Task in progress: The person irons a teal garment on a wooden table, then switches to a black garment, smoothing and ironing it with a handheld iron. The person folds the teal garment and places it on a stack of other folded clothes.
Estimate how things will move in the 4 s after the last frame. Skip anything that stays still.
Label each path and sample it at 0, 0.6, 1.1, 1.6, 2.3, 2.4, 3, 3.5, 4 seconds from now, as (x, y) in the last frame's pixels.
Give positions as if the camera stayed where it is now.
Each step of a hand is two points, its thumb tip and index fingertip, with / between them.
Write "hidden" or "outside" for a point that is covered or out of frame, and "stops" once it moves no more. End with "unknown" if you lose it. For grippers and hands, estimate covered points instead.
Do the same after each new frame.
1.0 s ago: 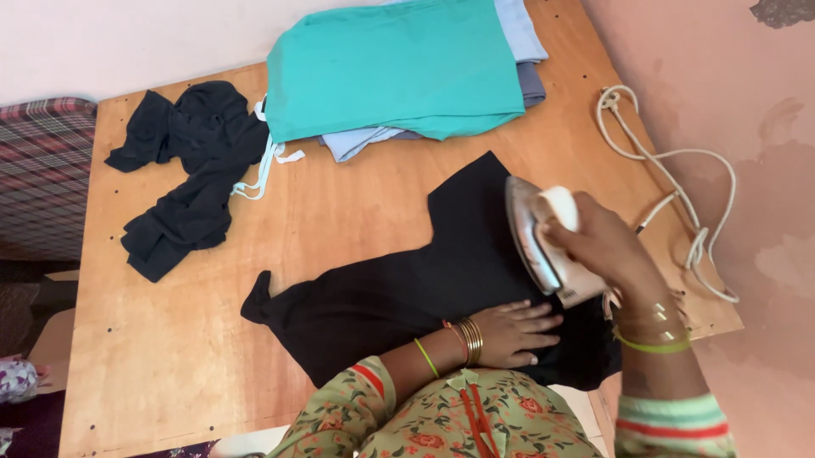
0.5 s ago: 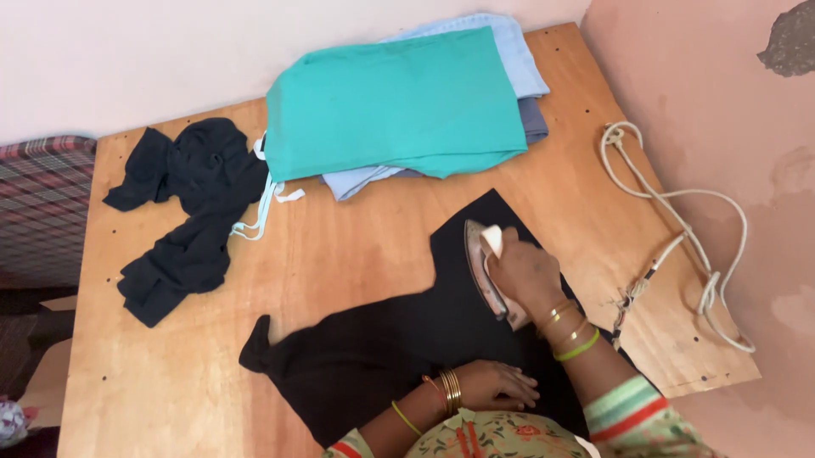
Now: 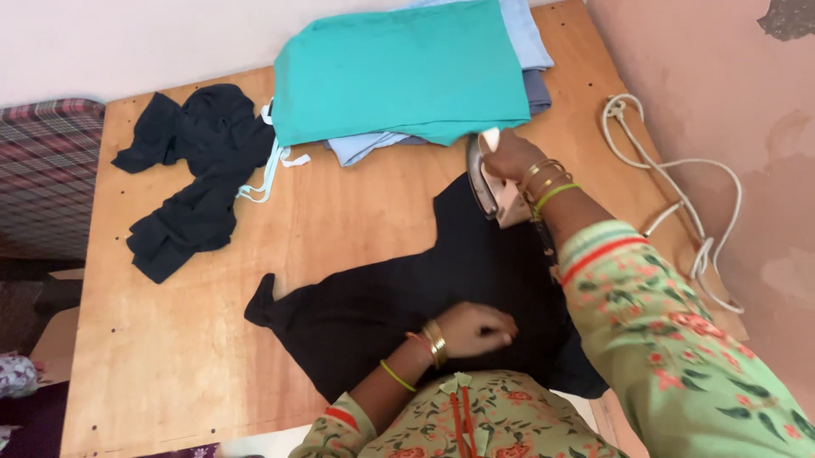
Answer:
metal clothes iron with white handle: (497, 178) (464, 256) (461, 177) (525, 260) (505, 186) (502, 176) (516, 214) (520, 242) (504, 169)
left hand: (503, 339)/(508, 333) (425, 291)/(418, 268) (428, 286)/(420, 266) (424, 292)/(416, 272) (480, 277)/(472, 235) (480, 278)/(472, 237) (476, 278)/(469, 244) (468, 265)/(465, 245) (468, 264)/(465, 244)
right hand: (484, 156)/(496, 136) (452, 232)/(475, 236) (446, 143)/(466, 143) (505, 233)/(528, 229) (495, 152)/(517, 161) (490, 140)/(512, 147) (511, 197)/(527, 185) (514, 220)/(534, 220) (493, 132)/(513, 131)

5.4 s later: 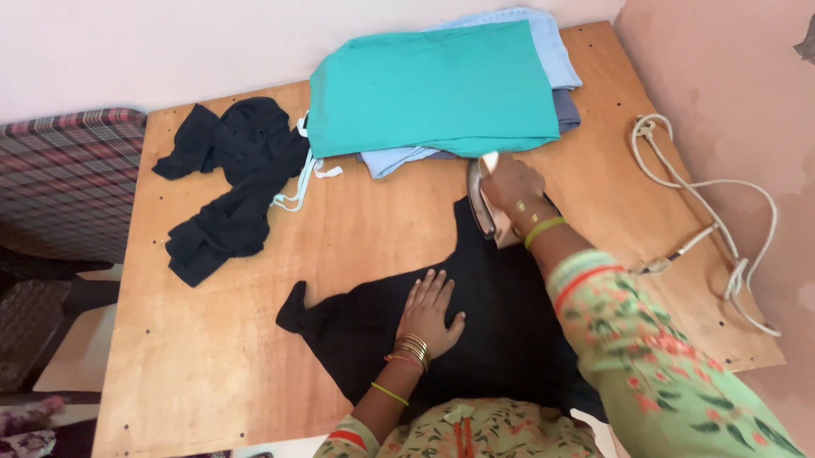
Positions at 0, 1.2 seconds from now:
metal clothes iron with white handle: (495, 198) (469, 206)
left hand: (460, 315)/(449, 279) (445, 324)/(434, 289)
right hand: (484, 168)/(502, 164) (455, 172)/(477, 176)

